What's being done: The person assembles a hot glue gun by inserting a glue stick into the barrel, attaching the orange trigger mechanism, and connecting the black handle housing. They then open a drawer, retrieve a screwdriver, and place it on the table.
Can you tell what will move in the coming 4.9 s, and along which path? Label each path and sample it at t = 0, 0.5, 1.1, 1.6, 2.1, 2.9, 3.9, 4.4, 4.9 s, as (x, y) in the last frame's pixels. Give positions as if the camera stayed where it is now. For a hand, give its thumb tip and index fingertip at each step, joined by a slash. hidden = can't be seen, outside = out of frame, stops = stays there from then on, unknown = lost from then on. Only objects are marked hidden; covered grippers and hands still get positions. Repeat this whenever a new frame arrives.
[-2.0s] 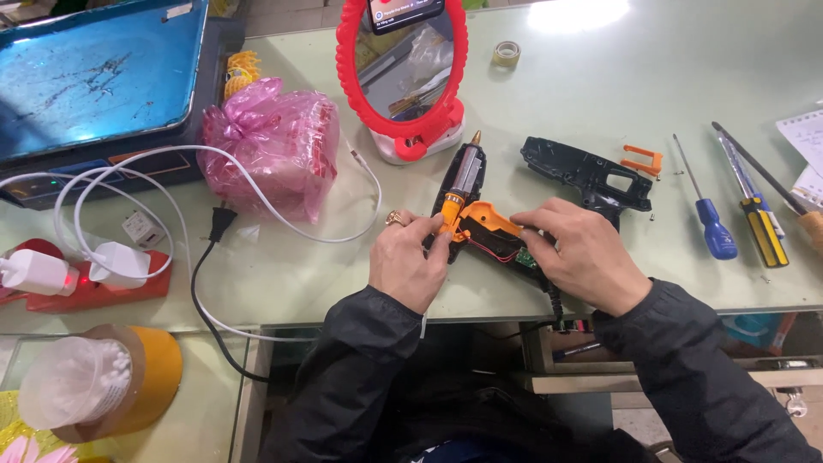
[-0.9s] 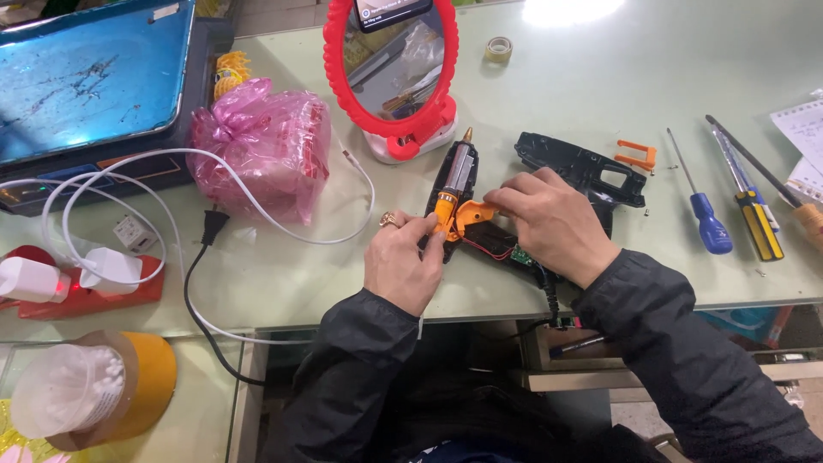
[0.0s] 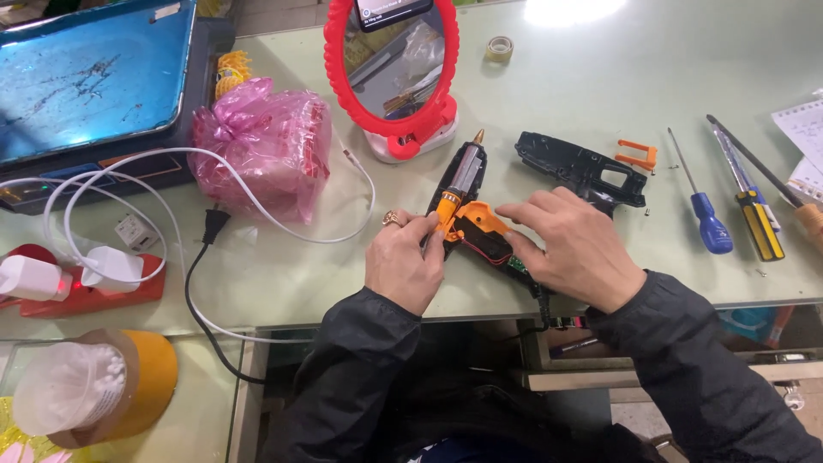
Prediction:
open hot glue gun body: (476, 228) (471, 226) (463, 224) (459, 224) (459, 223) (471, 229) stops
orange glue gun trigger: (482, 216) (466, 216) (462, 212) (459, 216) (461, 214) (481, 216) (465, 225) (469, 222) (463, 229)
left hand: (440, 233)/(437, 217) (439, 234)/(435, 217) (438, 234)/(435, 218) (438, 234)/(435, 218) (438, 235)/(436, 219) (456, 245)/(438, 222) stops
right hand: (509, 232)/(503, 215) (480, 219)/(463, 207) (467, 230)/(460, 221) (462, 233)/(465, 230) (464, 234)/(460, 231) (503, 235)/(493, 209) (472, 225)/(460, 220) (468, 226)/(455, 219) (468, 232)/(455, 229)

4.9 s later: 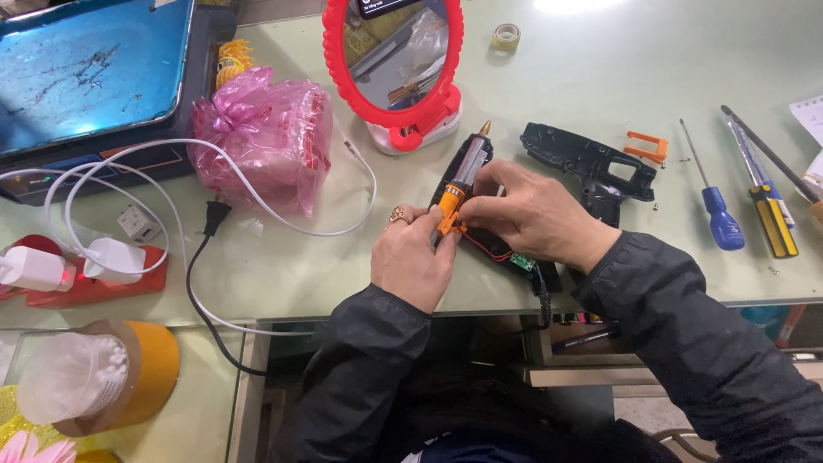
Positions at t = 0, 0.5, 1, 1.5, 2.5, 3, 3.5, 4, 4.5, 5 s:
orange glue gun trigger: (467, 220) (462, 223) (463, 224) (463, 223) (467, 215) (469, 211) (487, 201) stops
left hand: (456, 236)/(442, 211) (459, 235)/(443, 213) (459, 233)/(443, 213) (452, 224)/(440, 212) (457, 222)/(438, 210) (457, 219)/(437, 207) (462, 216)/(440, 202) (464, 215)/(441, 198) (466, 211)/(444, 195) (466, 208)/(448, 193)
right hand: (472, 223)/(459, 219) (462, 222)/(458, 220) (461, 225)/(463, 218) (467, 221)/(459, 213) (473, 220)/(464, 219) (479, 219)/(477, 223) (500, 226)/(492, 223) (491, 246)/(478, 227) stops

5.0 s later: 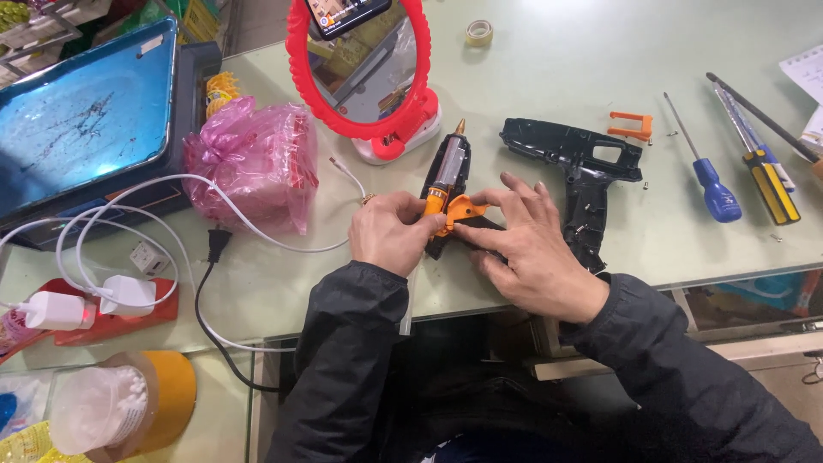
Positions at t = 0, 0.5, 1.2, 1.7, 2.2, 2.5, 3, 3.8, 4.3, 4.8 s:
open hot glue gun body: (460, 225) (459, 224) (459, 226) (459, 224) (459, 224) (458, 224) (456, 223) (456, 223) (447, 222) (441, 220)
left hand: (442, 217)/(425, 204) (438, 216)/(424, 203) (437, 218)/(424, 205) (435, 217)/(421, 204) (437, 216)/(424, 186) (436, 218)/(435, 190) (430, 218)/(446, 192) (427, 219)/(447, 196) stops
right hand: (473, 256)/(451, 232) (481, 241)/(462, 220) (487, 188)/(473, 186) (487, 184)/(472, 191) (490, 182)/(468, 190) (496, 183)/(468, 192) (490, 180)/(467, 193) (485, 181)/(474, 177) (468, 216)/(453, 219) (443, 217)/(450, 220)

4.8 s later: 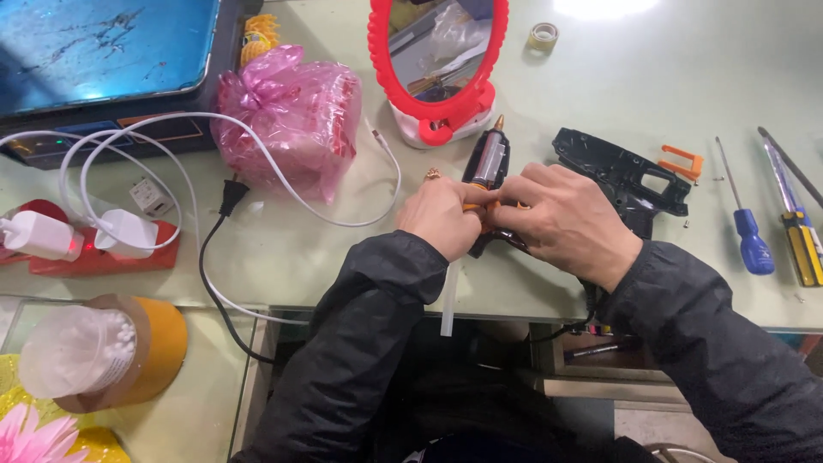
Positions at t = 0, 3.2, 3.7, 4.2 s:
orange glue gun trigger: (502, 206) (511, 189) stops
right hand: (495, 214)/(499, 218) (714, 349)/(705, 329) (762, 381)/(739, 364) (772, 398)/(756, 390)

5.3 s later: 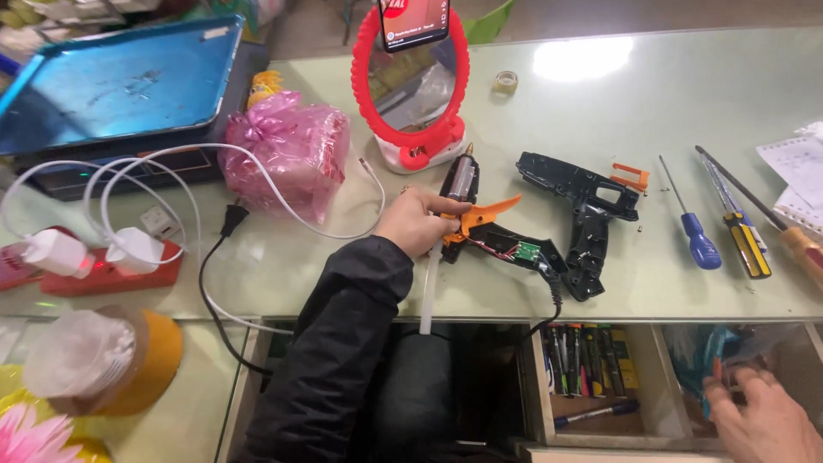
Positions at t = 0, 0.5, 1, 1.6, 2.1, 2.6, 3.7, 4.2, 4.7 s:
open hot glue gun body: (477, 237) (467, 232) (470, 228) (471, 228) (470, 229) (469, 226) (461, 230) stops
orange glue gun trigger: (486, 213) (486, 213) (486, 213) (486, 213) (486, 213) (485, 219) (465, 222) (457, 227) (457, 229)
wooden drawer with dividers: (701, 392) (720, 399) (705, 399) (693, 392) (671, 367) stops
right hand: (710, 378)/(721, 384) (702, 359)/(732, 381) (698, 356)/(728, 361) (698, 356)/(731, 350) (718, 303)/(729, 299) (507, 196)/(495, 195) (459, 224)/(458, 229) stops

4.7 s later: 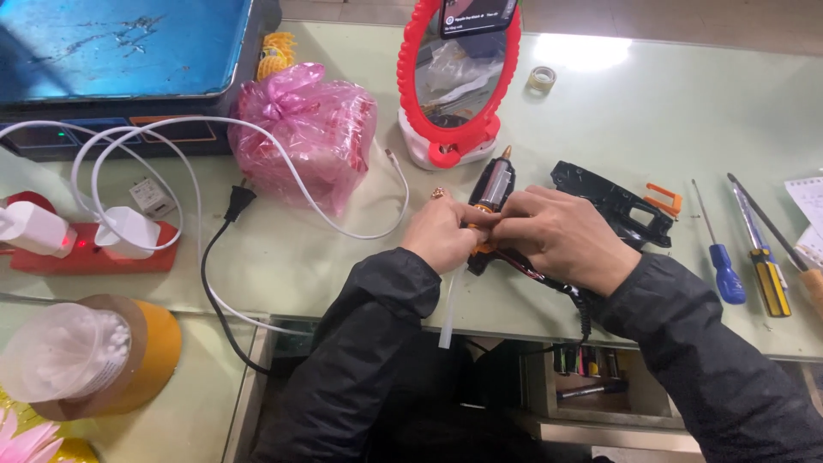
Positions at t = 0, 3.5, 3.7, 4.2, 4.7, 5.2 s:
open hot glue gun body: (499, 242) (519, 249) (519, 249) (519, 249) hidden hidden
orange glue gun trigger: (491, 237) (527, 230) (527, 230) (527, 230) hidden hidden
left hand: (485, 233)/(502, 218) (386, 255)/(393, 244) (359, 319)/(380, 320) outside/(429, 425) outside outside
right hand: (499, 238)/(497, 242) (655, 323)/(646, 310) (673, 329)/(666, 319) (619, 380)/(611, 371) (560, 453)/(549, 442) (578, 422)/(571, 443)

